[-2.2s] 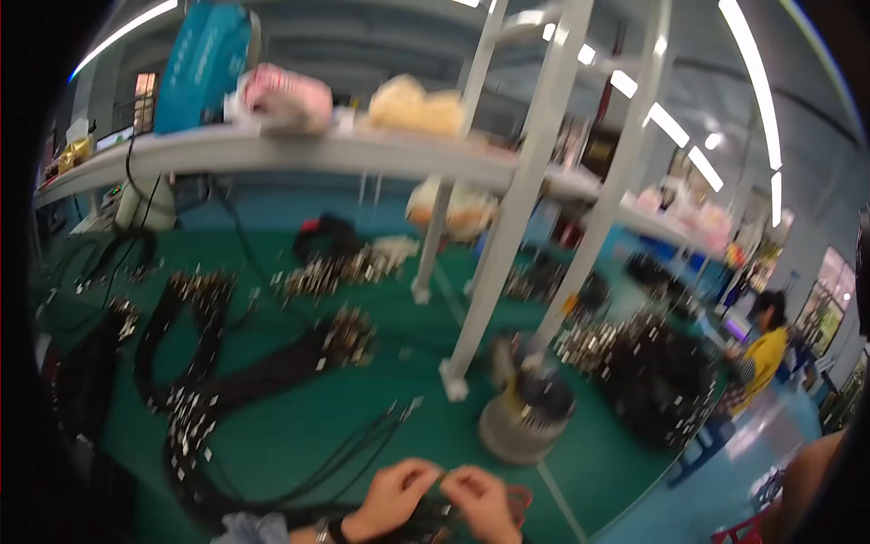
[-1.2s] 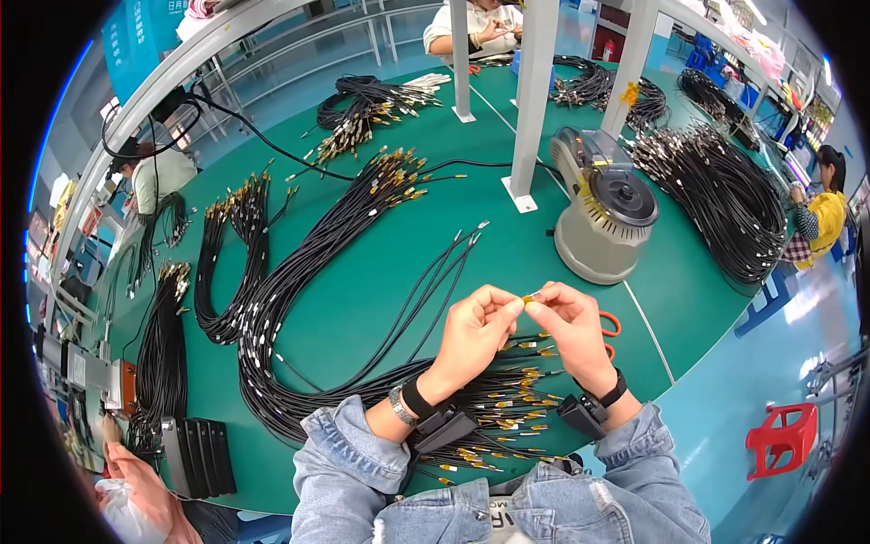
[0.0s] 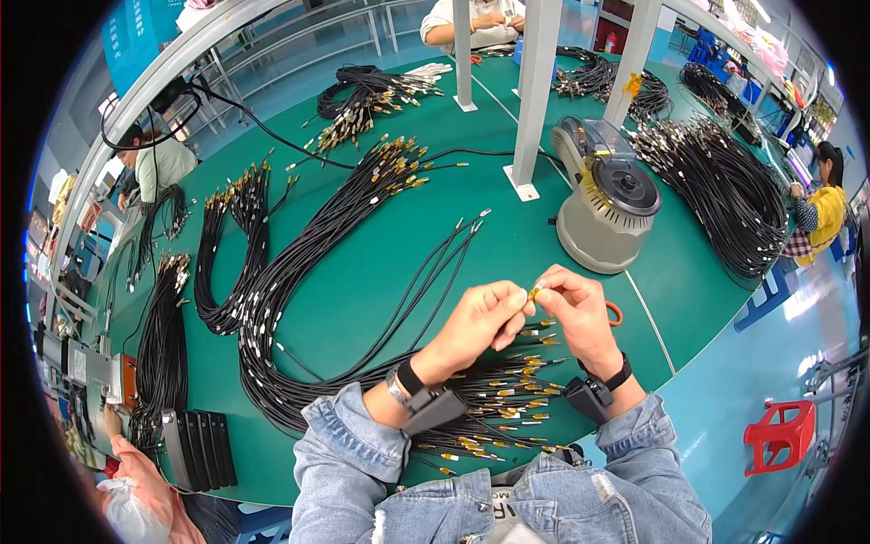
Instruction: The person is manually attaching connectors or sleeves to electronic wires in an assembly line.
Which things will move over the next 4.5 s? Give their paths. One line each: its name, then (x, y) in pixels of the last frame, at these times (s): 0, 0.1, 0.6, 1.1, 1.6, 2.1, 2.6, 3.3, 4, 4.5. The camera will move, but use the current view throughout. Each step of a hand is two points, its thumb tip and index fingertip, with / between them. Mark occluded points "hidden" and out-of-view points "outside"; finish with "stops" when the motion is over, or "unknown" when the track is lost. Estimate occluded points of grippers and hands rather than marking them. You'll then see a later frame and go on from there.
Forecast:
black cable with metal connector: (526, 296) (525, 292) (525, 296) (532, 299) (540, 324) stops
black cable with metal connector: (470, 230) (470, 230) (470, 230) (470, 230) (470, 230) (463, 235) (496, 247) (537, 255) (554, 283) (551, 282)
small yellow tape piece: (533, 292) (532, 286) (533, 292) (536, 296) (553, 322) stops
small yellow tape piece: hidden hidden hidden hidden hidden (605, 200) (580, 228) (559, 248) (544, 284) (542, 283)
left hand: (523, 292)/(529, 314) (520, 283)/(528, 309) (522, 287)/(529, 316) (526, 291)/(533, 319) (481, 272)/(475, 261) (464, 274)/(457, 267) (470, 278)/(466, 267) (519, 260)/(524, 251) (521, 286)/(525, 277) (524, 287)/(528, 273)
right hand: (539, 290)/(536, 289) (538, 292)/(534, 288) (541, 291)/(532, 285) (538, 302)/(532, 292) (619, 224)/(608, 220) (614, 199)/(611, 205) (587, 231)/(587, 242) (565, 255)/(563, 260) (549, 293)/(550, 300) (548, 293)/(546, 298)

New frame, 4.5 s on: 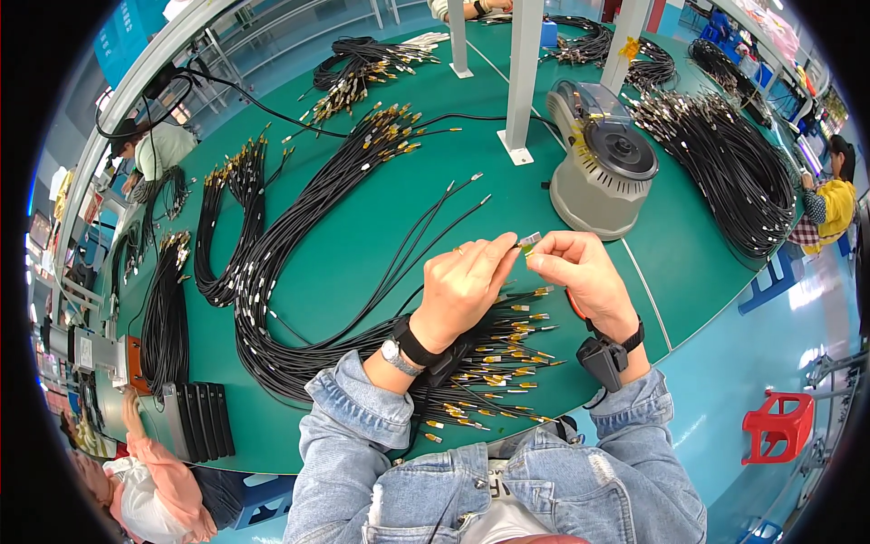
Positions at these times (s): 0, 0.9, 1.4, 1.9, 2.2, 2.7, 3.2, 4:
black cable with metal connector: (522, 242) (532, 249) (525, 248) (522, 251) (511, 240) (514, 246) (517, 253) (514, 258)
left hand: (510, 253)/(512, 238) (505, 260)/(525, 242) (507, 257)/(518, 239) (515, 256)/(513, 250) (505, 249)/(506, 248) (508, 247)/(511, 259) (508, 249)/(517, 272) (507, 249)/(514, 283)
right hand: (532, 259)/(532, 265) (533, 260)/(537, 265) (532, 259)/(530, 263) (529, 255)/(525, 252) (534, 255)/(524, 249) (527, 250)/(527, 250) (527, 255)/(529, 253) (533, 250)/(522, 249)

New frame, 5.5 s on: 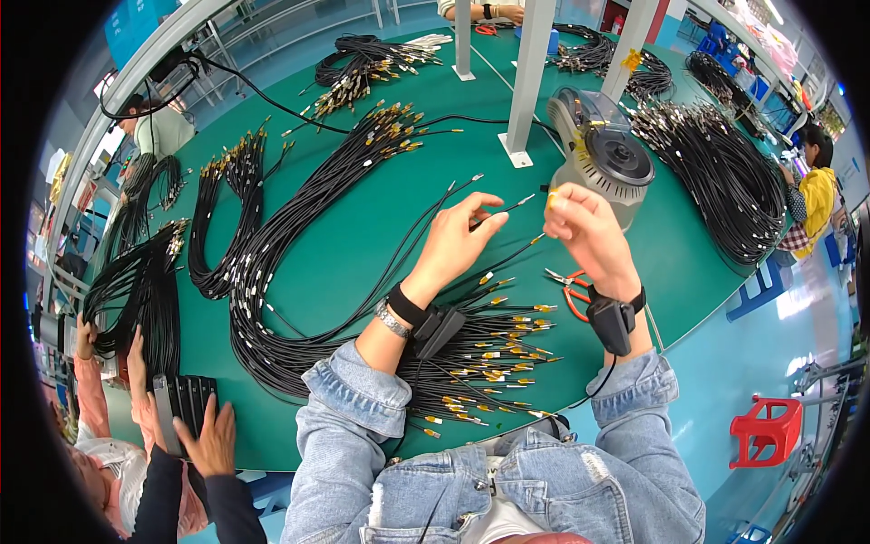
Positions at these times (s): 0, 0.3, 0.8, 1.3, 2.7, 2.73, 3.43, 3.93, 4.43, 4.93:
black cable with metal connector: (514, 207) (521, 212) (533, 232) (537, 237) (542, 241) (542, 241) (539, 240) (537, 239) (522, 223) (523, 222)
small yellow tape piece: (552, 197) (539, 227) (536, 235) (539, 240) (542, 247) (542, 247) (540, 246) (539, 240) (524, 224) (527, 224)
left hand: (503, 219)/(497, 206) (517, 222)/(514, 212) (516, 239)/(522, 229) (516, 244)/(529, 229) (517, 249)/(537, 235) (517, 250)/(537, 235) (513, 248)/(531, 235) (524, 246)/(531, 235) (518, 234)/(518, 228) (519, 235)/(519, 222)
right hand: (556, 200)/(556, 206) (540, 236)/(540, 238) (544, 244)/(543, 249) (544, 247)/(546, 254) (544, 252)/(550, 260) (544, 252)/(551, 261) (546, 255)/(547, 256) (541, 247)/(541, 245) (541, 236)/(536, 230) (534, 237)/(532, 238)

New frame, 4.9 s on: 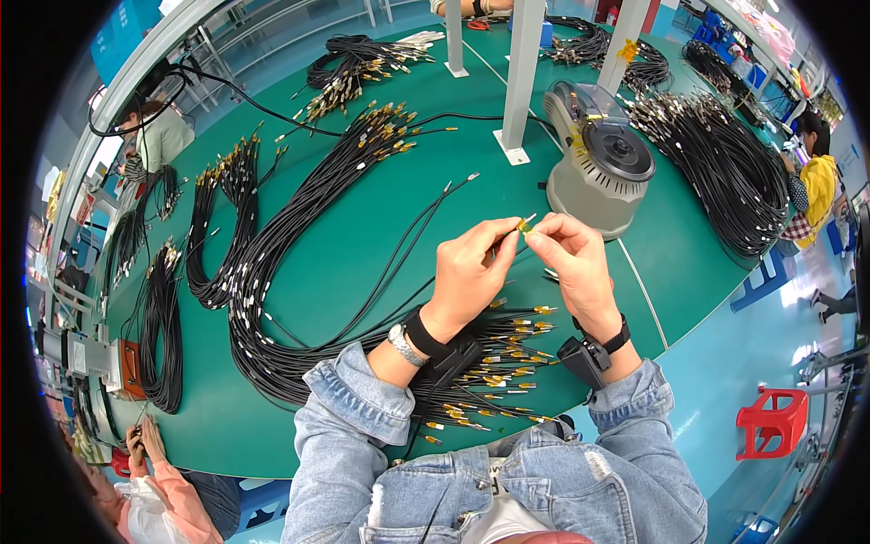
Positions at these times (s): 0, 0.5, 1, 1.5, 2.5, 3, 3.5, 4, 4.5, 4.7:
black cable with metal connector: (519, 226) (522, 227) (525, 236) (528, 231) (523, 236) (523, 231) (526, 235) (528, 236) (534, 246) (534, 255)
small yellow tape piece: (525, 226) (529, 235) (530, 231) (532, 232) (528, 232) (528, 228) (532, 231) (534, 230) (540, 242) (538, 241)
left hand: (517, 237)/(516, 224) (517, 240)/(515, 220) (519, 242)/(516, 226) (513, 243)/(521, 225) (523, 245)/(523, 230) (520, 236)/(517, 234) (522, 239)/(519, 246) (521, 237)/(522, 244) (529, 245)/(531, 259) (531, 250)/(531, 273)
right hand: (532, 239)/(530, 239) (535, 247)/(535, 246) (536, 243)/(535, 243) (536, 241)/(536, 242) (534, 242)/(533, 243) (537, 240)/(534, 241) (538, 239)/(533, 241) (533, 243)/(533, 250) (541, 245)/(540, 242) (541, 257)/(543, 256)

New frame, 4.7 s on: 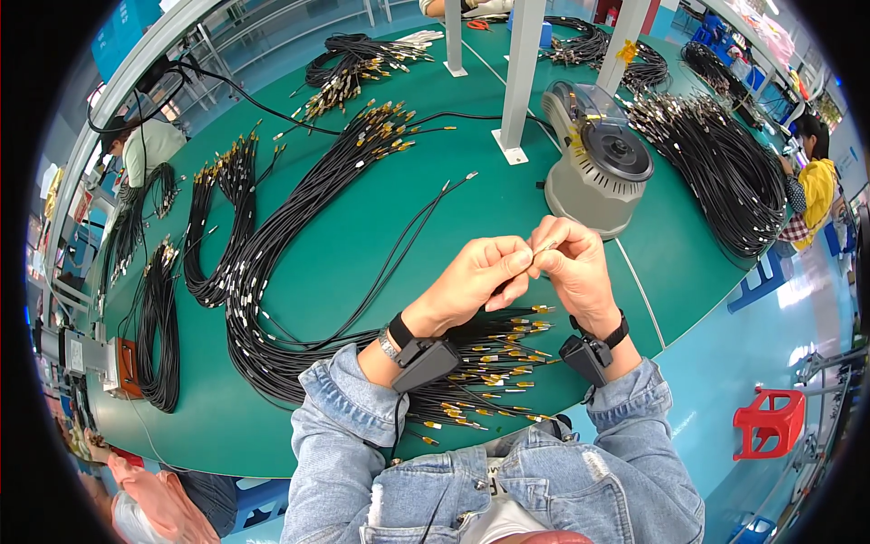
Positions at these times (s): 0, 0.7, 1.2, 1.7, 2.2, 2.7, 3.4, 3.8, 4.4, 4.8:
black cable with metal connector: (443, 189) (443, 189) (439, 193) (448, 192) (458, 187) (511, 224) (520, 239) (528, 248) (537, 249) (537, 248)
small yellow tape piece: hidden hidden (582, 145) (664, 121) (636, 135) (534, 233) (538, 248) (533, 251) stops
left hand: (528, 249)/(529, 272) (432, 211)/(423, 203) (432, 217)/(424, 212) (437, 214)/(430, 213) (465, 203)/(457, 188) (505, 233)/(499, 227) (509, 249)/(512, 238) (514, 255)/(526, 233) (506, 262)/(532, 247) (508, 262)/(531, 245)
right hand: (539, 256)/(541, 255) (604, 177)/(589, 176) (587, 146)/(580, 148) (666, 129)/(654, 119) (631, 152)/(628, 141) (537, 237)/(532, 245) (539, 251)/(539, 263) stops

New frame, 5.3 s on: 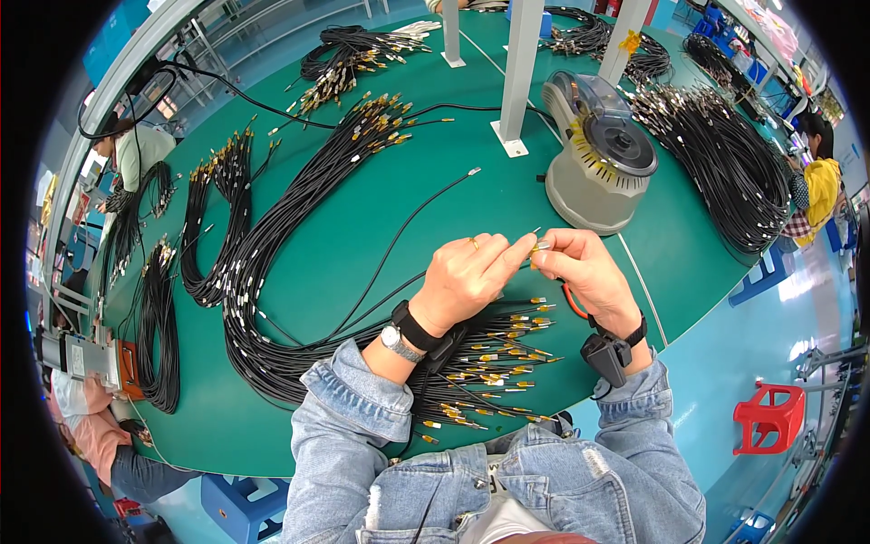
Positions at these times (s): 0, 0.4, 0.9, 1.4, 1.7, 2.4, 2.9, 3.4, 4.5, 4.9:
black cable with metal connector: (533, 248) (524, 243) (511, 228) (513, 229) (514, 229) (521, 235) (524, 239) (530, 255) (523, 242) (523, 242)
black cable with metal connector: (466, 175) (466, 175) (466, 175) (466, 175) (466, 175) (466, 175) (466, 175) (466, 175) (478, 178) (505, 174)
small yellow tape piece: (534, 250) (528, 244) (516, 226) (518, 227) (520, 228) (528, 230) (530, 235) (535, 249) (529, 238) (529, 238)
left hand: (510, 254)/(528, 239) (520, 249)/(522, 235) (509, 236)/(509, 224) (512, 238)/(511, 226) (514, 238)/(513, 227) (515, 236)/(519, 243) (518, 240)/(527, 257) (521, 250)/(528, 276) (443, 193)/(432, 188) (491, 181)/(481, 173)
right hand: (537, 257)/(540, 263) (531, 258)/(532, 258) (528, 254)/(524, 234) (526, 242)/(525, 237) (530, 241)/(528, 242) (534, 237)/(531, 240) (533, 239)/(533, 240) (540, 246)/(531, 246) (659, 171)/(653, 178) (665, 167)/(660, 175)

